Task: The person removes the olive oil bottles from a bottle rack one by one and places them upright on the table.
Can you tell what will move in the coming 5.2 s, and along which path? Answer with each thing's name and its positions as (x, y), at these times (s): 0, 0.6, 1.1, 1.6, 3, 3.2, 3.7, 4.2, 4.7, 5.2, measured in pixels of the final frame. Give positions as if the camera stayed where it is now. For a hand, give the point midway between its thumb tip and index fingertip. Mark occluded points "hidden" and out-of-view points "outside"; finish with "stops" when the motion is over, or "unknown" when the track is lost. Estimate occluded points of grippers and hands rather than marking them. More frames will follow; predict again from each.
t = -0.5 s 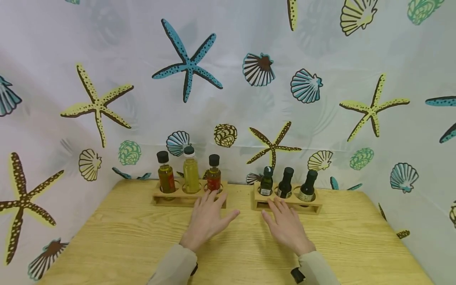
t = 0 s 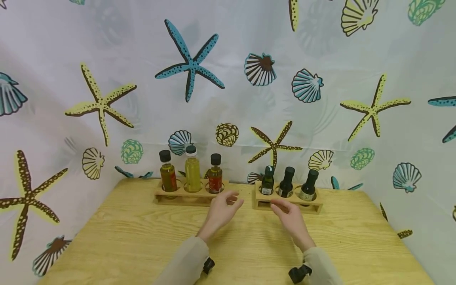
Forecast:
dark olive oil bottle with cream label: (309, 186) (309, 186) (309, 186) (309, 186) (309, 186) (308, 186) (308, 186) (309, 187) (313, 185) (316, 180)
left hand: (229, 190) (237, 187) (241, 186) stops
right hand: (255, 195) (266, 192) (275, 188) (287, 185) (293, 176) (290, 175) (289, 175) (290, 175) (294, 173) (298, 167)

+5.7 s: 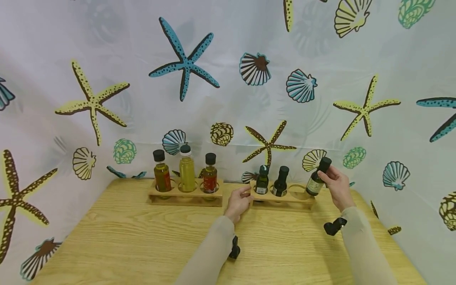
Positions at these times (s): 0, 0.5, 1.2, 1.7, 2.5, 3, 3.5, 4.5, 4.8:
dark olive oil bottle with cream label: (318, 177) (326, 180) (325, 187) stops
right hand: (299, 163) (306, 167) (305, 174) (306, 176) (305, 176) (308, 174) (312, 175) (283, 179) (277, 179)

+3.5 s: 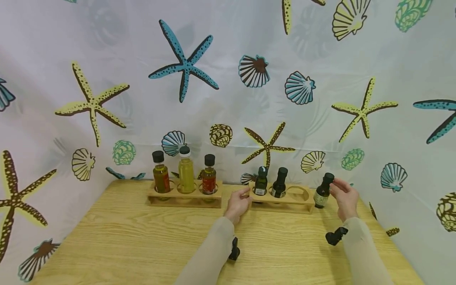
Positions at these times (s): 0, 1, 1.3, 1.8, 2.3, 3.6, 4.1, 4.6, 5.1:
right hand: (311, 176) (282, 180) (276, 180) (271, 179) (268, 174) (262, 174) (263, 174) (265, 171) (269, 166)

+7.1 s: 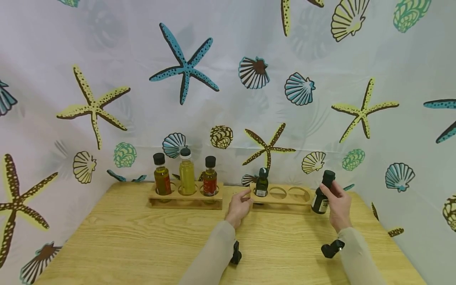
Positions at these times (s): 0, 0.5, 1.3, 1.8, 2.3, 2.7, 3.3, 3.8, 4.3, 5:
dark olive oil bottle with black and white label: (323, 192) (336, 197) (344, 194) stops
right hand: (303, 176) (317, 180) (324, 180) (324, 181) (324, 183) (327, 179) (320, 183) (286, 180) (269, 182) (257, 178)

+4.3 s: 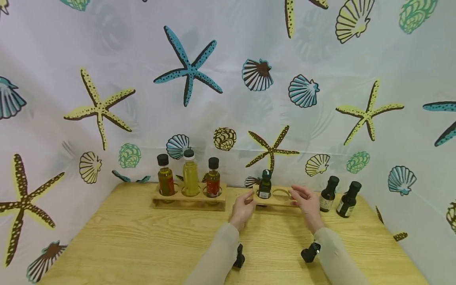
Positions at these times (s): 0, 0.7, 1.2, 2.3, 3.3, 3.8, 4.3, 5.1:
square dark green olive oil bottle: (265, 186) (265, 186) (265, 186) (265, 186) (269, 182) (272, 179) (286, 180) (306, 191)
right hand: (272, 183) (260, 179) (253, 176) (248, 175) (254, 170) (258, 166) (271, 165) (291, 176)

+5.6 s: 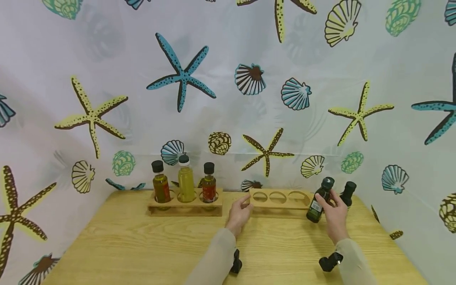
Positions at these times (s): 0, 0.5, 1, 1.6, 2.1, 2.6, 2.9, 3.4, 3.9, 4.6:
square dark green olive oil bottle: (320, 200) (330, 207) (334, 210) stops
left hand: (238, 193) (238, 193) (237, 193) (238, 193) (238, 193) (237, 193) (237, 193) (225, 196) (205, 198) (174, 187)
right hand: (302, 184) (313, 190) (314, 193) (315, 194) (316, 194) (319, 189) (299, 189) (258, 199) (235, 206) (216, 198)

